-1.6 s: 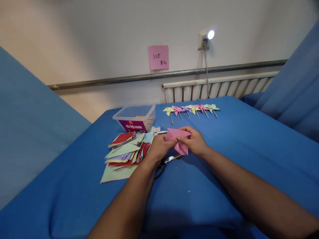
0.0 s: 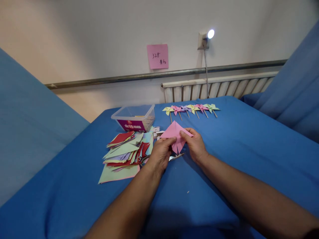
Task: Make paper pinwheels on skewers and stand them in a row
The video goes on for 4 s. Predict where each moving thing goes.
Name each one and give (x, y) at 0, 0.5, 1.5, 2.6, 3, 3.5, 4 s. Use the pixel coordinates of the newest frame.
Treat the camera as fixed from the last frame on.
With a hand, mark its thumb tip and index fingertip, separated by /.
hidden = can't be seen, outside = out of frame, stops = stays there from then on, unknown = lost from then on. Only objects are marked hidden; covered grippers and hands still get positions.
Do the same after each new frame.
pink paper pinwheel: (177, 135) (177, 135) (170, 133) (172, 133) (176, 139) (179, 137) (179, 134)
left hand: (179, 138)/(177, 138) (179, 139)/(178, 138) (172, 136)/(171, 133) (176, 137)/(174, 135) (176, 143)/(175, 142) (177, 139)/(174, 139) (178, 137)/(177, 135)
right hand: (181, 132)/(181, 132) (180, 133)/(181, 132) (175, 139)/(175, 139) (177, 138)/(178, 141) (180, 134)/(181, 126) (177, 136)/(179, 131) (179, 133)/(181, 129)

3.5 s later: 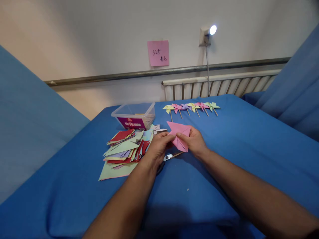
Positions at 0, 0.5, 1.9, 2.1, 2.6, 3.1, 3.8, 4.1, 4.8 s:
pink paper pinwheel: (179, 135) (179, 132) (174, 131) (175, 130) (175, 130) (175, 131) (177, 142) (179, 133) (175, 134)
left hand: (177, 137)/(174, 137) (179, 135)/(177, 133) (174, 134)/(172, 133) (175, 134)/(172, 134) (176, 134)/(173, 134) (177, 134)/(174, 134) (177, 144)/(176, 143) (177, 136)/(174, 137) (174, 134)/(172, 130)
right hand: (177, 133)/(180, 129) (180, 131)/(181, 127) (177, 134)/(178, 137) (177, 134)/(179, 137) (177, 134)/(179, 137) (177, 134)/(179, 137) (176, 141)/(176, 133) (179, 132)/(182, 129) (180, 132)/(182, 124)

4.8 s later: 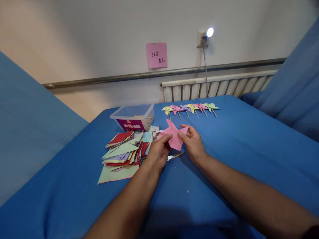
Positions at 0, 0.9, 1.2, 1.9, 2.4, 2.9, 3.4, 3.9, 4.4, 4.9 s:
pink paper pinwheel: (174, 135) (171, 133) (172, 134) (173, 134) (172, 134) (172, 134) (172, 134) (173, 137) (175, 136) (168, 132)
left hand: (173, 136)/(171, 132) (171, 136)/(169, 134) (174, 136)/(170, 136) (175, 136)/(171, 136) (175, 136)/(171, 137) (176, 136)/(171, 136) (176, 136)/(171, 137) (175, 139)/(174, 137) (177, 139)/(172, 139) (168, 135)/(164, 137)
right hand: (179, 133)/(181, 126) (174, 138)/(174, 140) (176, 136)/(177, 138) (174, 137)/(177, 139) (175, 137)/(177, 140) (176, 137)/(177, 140) (176, 137)/(177, 140) (177, 135)/(180, 127) (176, 135)/(180, 132) (178, 133)/(178, 133)

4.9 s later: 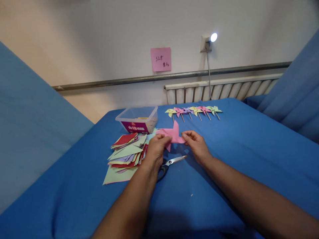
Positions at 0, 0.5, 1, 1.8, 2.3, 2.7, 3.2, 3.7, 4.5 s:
pink paper pinwheel: (172, 135) (158, 128) (159, 129) (157, 129) (158, 129) (162, 130) (167, 131) (168, 131) (170, 131)
left hand: (173, 137)/(168, 139) (159, 130)/(155, 132) (160, 131)/(156, 133) (159, 130)/(155, 132) (159, 130)/(154, 133) (163, 132)/(160, 134) (168, 133)/(165, 135) (169, 133)/(166, 135) (170, 134)/(167, 136)
right hand: (182, 136)/(182, 136) (166, 141)/(165, 140) (165, 141)/(165, 141) (165, 141)/(165, 140) (165, 140)/(165, 140) (179, 148)/(178, 149) (187, 147)/(184, 146) (185, 149)/(184, 151) (185, 149)/(185, 149)

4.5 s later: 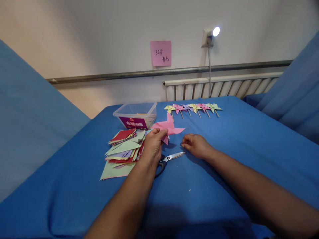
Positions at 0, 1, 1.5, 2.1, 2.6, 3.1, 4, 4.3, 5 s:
pink paper pinwheel: (168, 127) (170, 130) (170, 129) (175, 131) (179, 132) (180, 132) (180, 132) (180, 132) (183, 132)
small metal thumbtack: (181, 146) hidden hidden (184, 135) stops
left hand: (168, 130)/(166, 132) (171, 131)/(166, 134) (171, 132)/(166, 134) (176, 134)/(171, 138) (183, 137)/(179, 138) (183, 137)/(178, 139) (183, 137)/(180, 139) (182, 137)/(181, 139) (185, 138)/(183, 138)
right hand: (183, 145)/(183, 145) (186, 146)/(185, 149) (187, 147)/(185, 149) (185, 135)/(185, 136) (184, 136)/(184, 138) (185, 137)/(184, 138) (185, 137)/(184, 138) (185, 137)/(184, 139) (183, 135)/(186, 128)

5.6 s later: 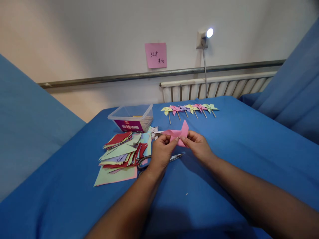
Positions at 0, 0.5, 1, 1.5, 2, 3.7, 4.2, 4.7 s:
pink paper pinwheel: (179, 135) (176, 135) (180, 139) (182, 135) (177, 136) hidden (175, 148) (171, 135)
wooden skewer: hidden hidden hidden hidden hidden hidden (144, 109) (186, 138)
left hand: (181, 138)/(175, 141) (177, 136)/(172, 138) (180, 140)/(178, 139) (178, 139)/(171, 134) (182, 140)/(181, 141) unknown
right hand: (181, 137)/(181, 139) (184, 134)/(181, 137) (180, 138)/(181, 139) (184, 134)/(184, 138) (182, 137)/(182, 140) (128, 114)/(134, 121) (142, 103)/(141, 102) (187, 126)/(185, 124)

